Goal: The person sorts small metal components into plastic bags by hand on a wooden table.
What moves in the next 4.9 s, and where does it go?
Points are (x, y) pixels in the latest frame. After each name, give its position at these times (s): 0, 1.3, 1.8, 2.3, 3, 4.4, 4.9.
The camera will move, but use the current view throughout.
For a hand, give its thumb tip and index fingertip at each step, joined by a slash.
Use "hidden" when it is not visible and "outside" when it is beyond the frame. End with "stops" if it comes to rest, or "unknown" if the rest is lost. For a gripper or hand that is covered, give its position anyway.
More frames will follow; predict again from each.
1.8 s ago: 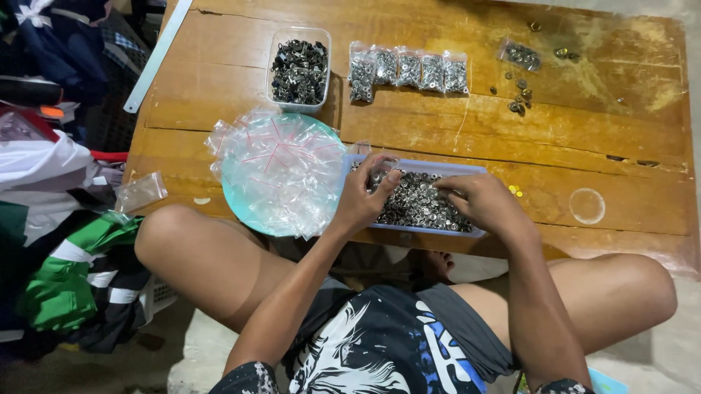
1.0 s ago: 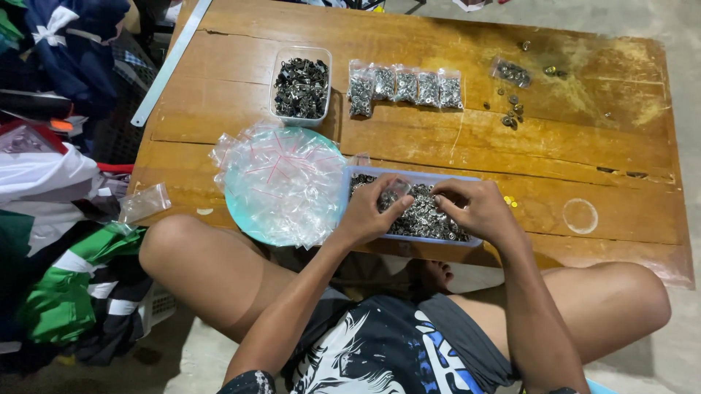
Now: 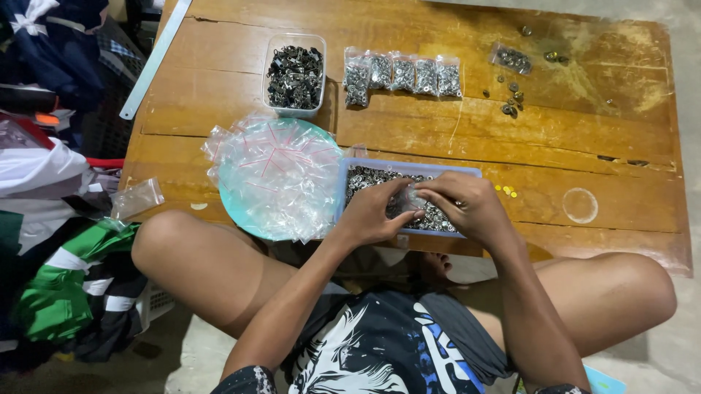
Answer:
small clear zip bag: (405, 201) (395, 186) (402, 192) (404, 192) (388, 178) (392, 186) (398, 183)
left hand: (416, 215)/(414, 181) (413, 193)/(409, 176) (418, 205)/(412, 175) (417, 205)/(412, 178) (401, 184)/(393, 166) (407, 195)/(397, 190) (413, 190)/(402, 187)
right hand: (417, 192)/(414, 189) (431, 187)/(423, 174) (424, 187)/(420, 182) (436, 179)/(429, 173) (421, 200)/(410, 193) (519, 171)/(511, 166) unknown

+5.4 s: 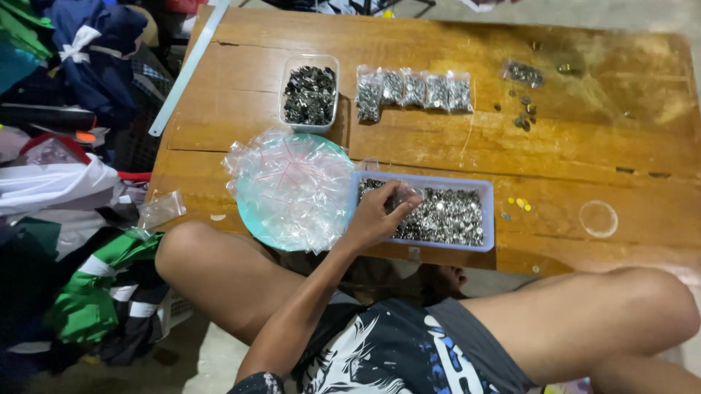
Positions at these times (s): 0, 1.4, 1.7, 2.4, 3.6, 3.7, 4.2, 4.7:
small clear zip bag: (405, 197) (407, 195) (418, 225) (415, 210) (415, 204) (401, 196) (392, 186) (401, 195)
left hand: (418, 203)/(412, 199) (422, 198)/(419, 192) (429, 235)/(426, 219) (421, 222)/(417, 202) (425, 212)/(423, 198) (418, 201)/(416, 192) (409, 187)/(406, 180) (417, 196)/(413, 191)
right hand: (612, 290)/(596, 273) (443, 209)/(433, 194) (442, 235)/(441, 224) (437, 211)/(434, 207) (449, 188)/(442, 188) (442, 194)/(436, 188) (427, 208)/(418, 201) (435, 205)/(423, 194)

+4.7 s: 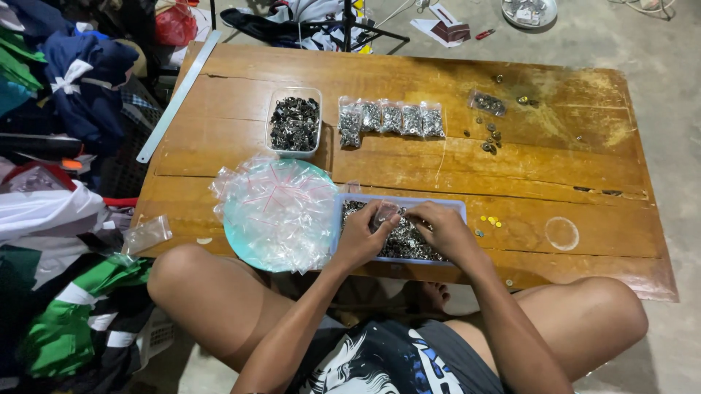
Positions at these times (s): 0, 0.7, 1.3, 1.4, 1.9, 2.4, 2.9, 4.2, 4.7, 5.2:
small clear zip bag: (384, 217) (398, 228) (399, 227) (399, 228) (395, 217) (382, 216) (377, 212) (383, 221) (396, 230) (400, 231)
left hand: (399, 217)/(395, 213) (408, 239)/(406, 216) (409, 240)/(407, 216) (409, 241)/(406, 216) (405, 230)/(399, 209) (398, 218)/(390, 210) (401, 218)/(387, 201) (405, 225)/(394, 214) (408, 238)/(403, 214) (409, 241)/(407, 218)
right hand: (416, 225)/(405, 215) (418, 217)/(416, 205) (417, 222)/(413, 215) (416, 220)/(409, 213) (424, 225)/(423, 211) (418, 231)/(407, 221) (426, 225)/(419, 215) (420, 225)/(416, 214) (427, 227)/(424, 216) (418, 225)/(416, 216)

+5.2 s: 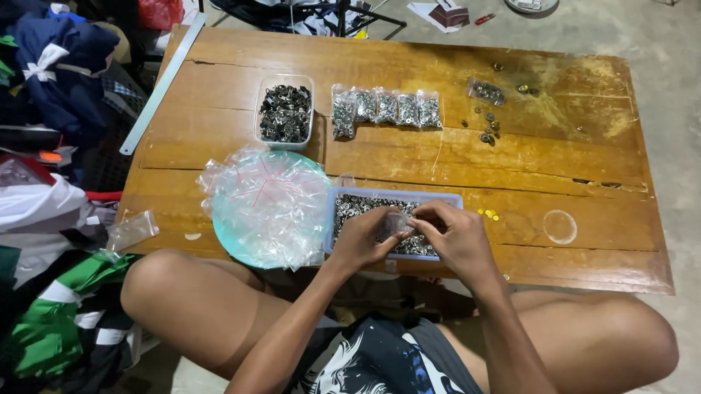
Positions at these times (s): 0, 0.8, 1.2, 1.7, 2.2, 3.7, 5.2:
small clear zip bag: (394, 227) (389, 223) (388, 222) (365, 210) (369, 213) (386, 218) (391, 226)
left hand: (404, 237)/(402, 213) (400, 233)/(399, 209) (400, 232)/(400, 211) (384, 205)/(374, 207) (390, 213)/(380, 207) (401, 229)/(395, 211) (402, 236)/(398, 214)
right hand: (413, 221)/(411, 212) (403, 218)/(394, 211) (400, 212)/(390, 205) (393, 233)/(388, 213) (403, 226)/(397, 220) (419, 201)/(407, 196) (408, 219)/(393, 214)

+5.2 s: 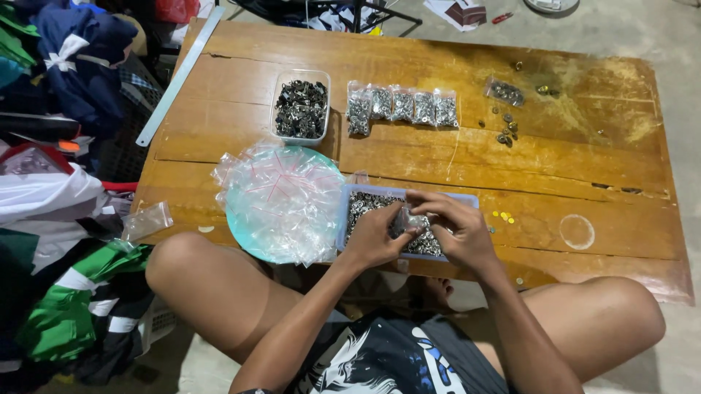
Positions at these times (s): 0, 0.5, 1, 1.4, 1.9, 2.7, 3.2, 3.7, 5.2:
small clear zip bag: (406, 222) (408, 220) (387, 202) (398, 204) (405, 214) (407, 219) (405, 219) (408, 221) (405, 213)
left hand: (417, 233)/(414, 211) (419, 233)/(414, 212) (403, 207)/(401, 192) (406, 218)/(403, 194) (420, 224)/(414, 208) (417, 234)/(414, 214) (417, 233)/(418, 213) (416, 232)/(415, 215) (418, 224)/(413, 210)
right hand: (425, 216)/(410, 210) (446, 208)/(436, 188) (417, 230)/(410, 219) (430, 218)/(420, 208) (428, 208)/(425, 201) (425, 211)/(417, 202) (425, 216)/(418, 204) (427, 218)/(421, 208) (434, 205)/(428, 198)

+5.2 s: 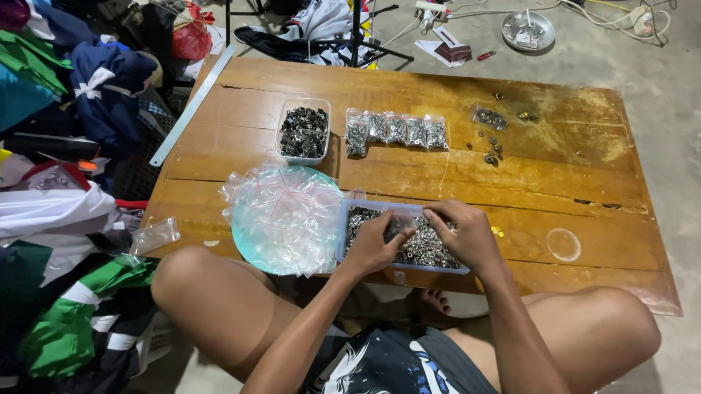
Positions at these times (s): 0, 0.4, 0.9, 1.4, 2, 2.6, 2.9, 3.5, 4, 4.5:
small clear zip bag: (400, 225) (373, 213) (375, 212) (380, 218) (383, 217) (397, 225) (398, 230) (397, 229) (394, 224) (387, 220)
left hand: (412, 236)/(407, 223) (390, 210)/(383, 202) (387, 206)/(385, 205) (393, 211)/(390, 206) (399, 216)/(394, 208) (410, 232)/(403, 214) (409, 237)/(405, 217) (410, 241)/(412, 216) (408, 235)/(402, 212) (407, 226)/(398, 214)
right hand: (426, 218)/(421, 211) (390, 239)/(384, 225) (402, 236)/(395, 224) (404, 241)/(402, 233) (409, 236)/(403, 224) (421, 221)/(415, 210) (414, 224)/(407, 215) (419, 221)/(410, 210) (433, 229)/(429, 215) (422, 239)/(415, 233)

